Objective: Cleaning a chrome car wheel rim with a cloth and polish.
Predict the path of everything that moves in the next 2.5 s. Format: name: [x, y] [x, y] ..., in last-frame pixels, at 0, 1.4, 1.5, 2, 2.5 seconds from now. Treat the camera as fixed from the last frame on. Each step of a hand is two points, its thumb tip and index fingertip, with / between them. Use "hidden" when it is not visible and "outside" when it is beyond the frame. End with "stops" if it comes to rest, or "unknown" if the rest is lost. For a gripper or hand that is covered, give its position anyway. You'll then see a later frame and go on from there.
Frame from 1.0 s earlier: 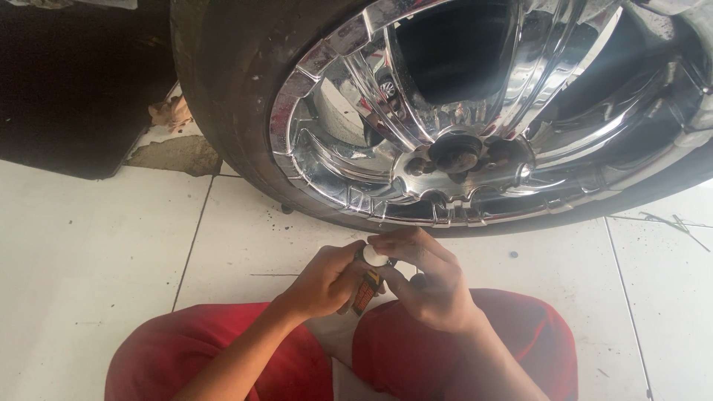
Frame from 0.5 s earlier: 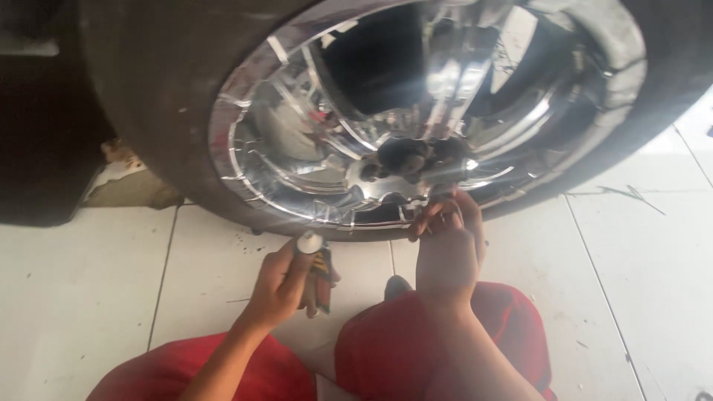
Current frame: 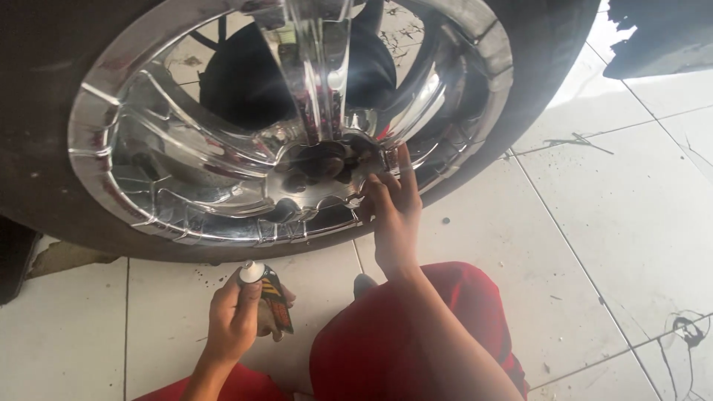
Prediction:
right hand: [374, 182]/[404, 146] [457, 144]/[448, 103] [440, 141]/[440, 98] [346, 203]/[382, 158] [363, 191]/[384, 130]

